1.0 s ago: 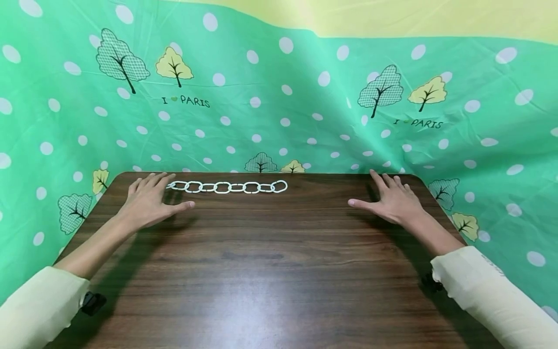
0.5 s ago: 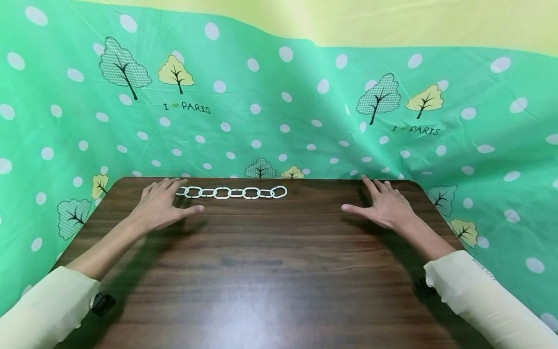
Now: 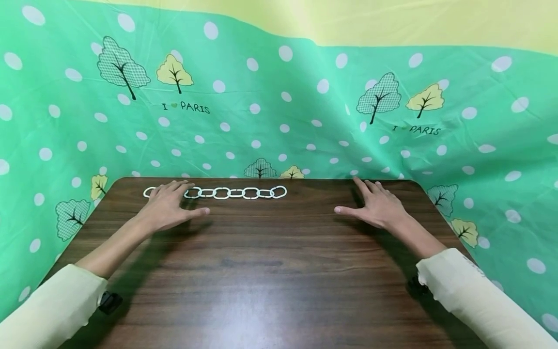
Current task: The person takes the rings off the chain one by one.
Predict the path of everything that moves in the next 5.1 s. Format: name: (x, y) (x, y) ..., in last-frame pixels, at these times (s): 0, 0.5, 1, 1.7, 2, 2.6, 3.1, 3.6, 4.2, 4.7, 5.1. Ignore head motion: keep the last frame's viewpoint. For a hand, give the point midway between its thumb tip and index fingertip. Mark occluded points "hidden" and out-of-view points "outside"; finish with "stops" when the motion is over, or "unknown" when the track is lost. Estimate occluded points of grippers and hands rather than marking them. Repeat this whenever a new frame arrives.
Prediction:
left hand: (208, 197) (218, 199) (227, 199) (239, 197) (244, 195) (257, 194) (266, 194) (270, 190) (274, 189) (277, 188) (280, 188)
right hand: (356, 192) (347, 194) (339, 195) (330, 196) (326, 196) unknown

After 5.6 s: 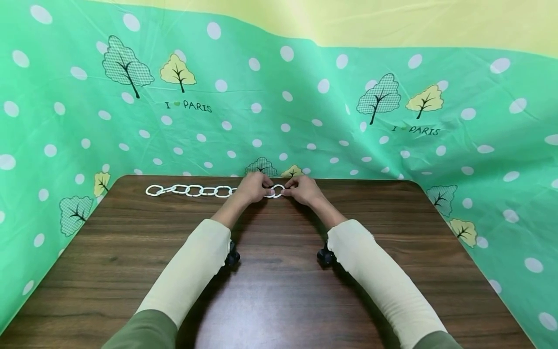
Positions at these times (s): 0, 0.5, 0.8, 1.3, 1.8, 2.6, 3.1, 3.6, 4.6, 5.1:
white plastic chain: (208, 191) (212, 191) (212, 191) (213, 192) (214, 193) (222, 194) (222, 193) (226, 196) stops
white plastic ring: (277, 191) (279, 191) (277, 191) (279, 188) (281, 184) (288, 184) (287, 186) (284, 188) (285, 189) (296, 191)
white plastic ring: (269, 194) (271, 196) (269, 196) (270, 195) (271, 192) (280, 194) stops
right hand: (292, 190) (291, 191) (289, 190) (290, 187) (291, 181) (299, 181) (297, 183) (293, 183) (294, 184) (306, 185)

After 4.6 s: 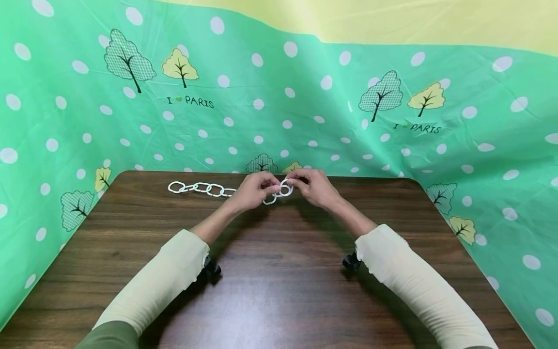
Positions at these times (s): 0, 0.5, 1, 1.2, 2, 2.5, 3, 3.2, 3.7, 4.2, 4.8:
white plastic ring: (287, 186) (298, 188) (315, 195) (323, 195) (345, 197) (358, 199) (375, 202) (382, 204) (397, 204) stops
right hand: (296, 181) (308, 182) (325, 188) (332, 189) (355, 190) (370, 193) (387, 196) (394, 198) (412, 199) (416, 197) (405, 190)

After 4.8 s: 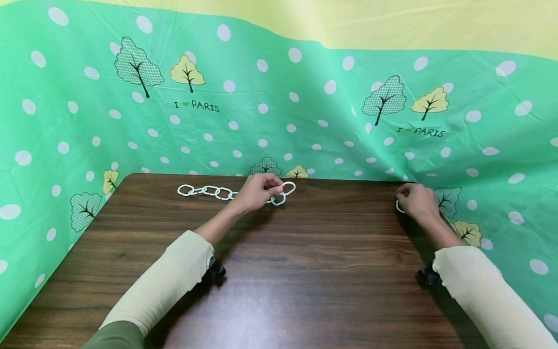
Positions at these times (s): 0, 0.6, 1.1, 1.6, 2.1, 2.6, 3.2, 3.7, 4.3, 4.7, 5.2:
left hand: (291, 189) (293, 190) (294, 189) (294, 189) (293, 189) (294, 189) (294, 190) (290, 193) (294, 202) (293, 201) (292, 195)
right hand: (409, 193) (378, 195) (349, 197) (329, 196) (312, 190) (304, 187) stops

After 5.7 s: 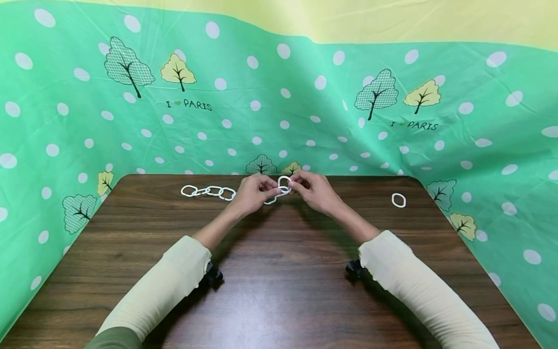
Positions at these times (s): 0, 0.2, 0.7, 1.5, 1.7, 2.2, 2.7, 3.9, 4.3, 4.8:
white plastic ring: (284, 183) (283, 185) (283, 185) (283, 186) (283, 186) (285, 186) (283, 187) (300, 189) (311, 192) (325, 194)
right hand: (297, 184) (296, 186) (296, 186) (296, 187) (296, 187) (298, 186) (295, 184) (311, 184) (324, 187) (338, 190)

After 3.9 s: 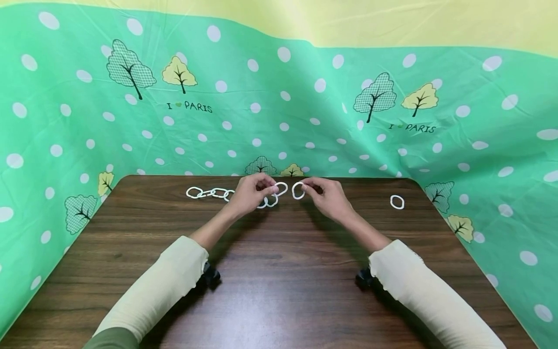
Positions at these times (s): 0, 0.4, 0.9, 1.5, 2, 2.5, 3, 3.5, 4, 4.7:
white plastic ring: (299, 190) (311, 193) (324, 195) (335, 197) (345, 198) (351, 200) (356, 200) (362, 200) (370, 199) (378, 201)
right hand: (310, 185) (323, 188) (337, 191) (347, 195) (359, 194) (365, 197) (369, 198) (377, 197) (386, 199) (396, 203)

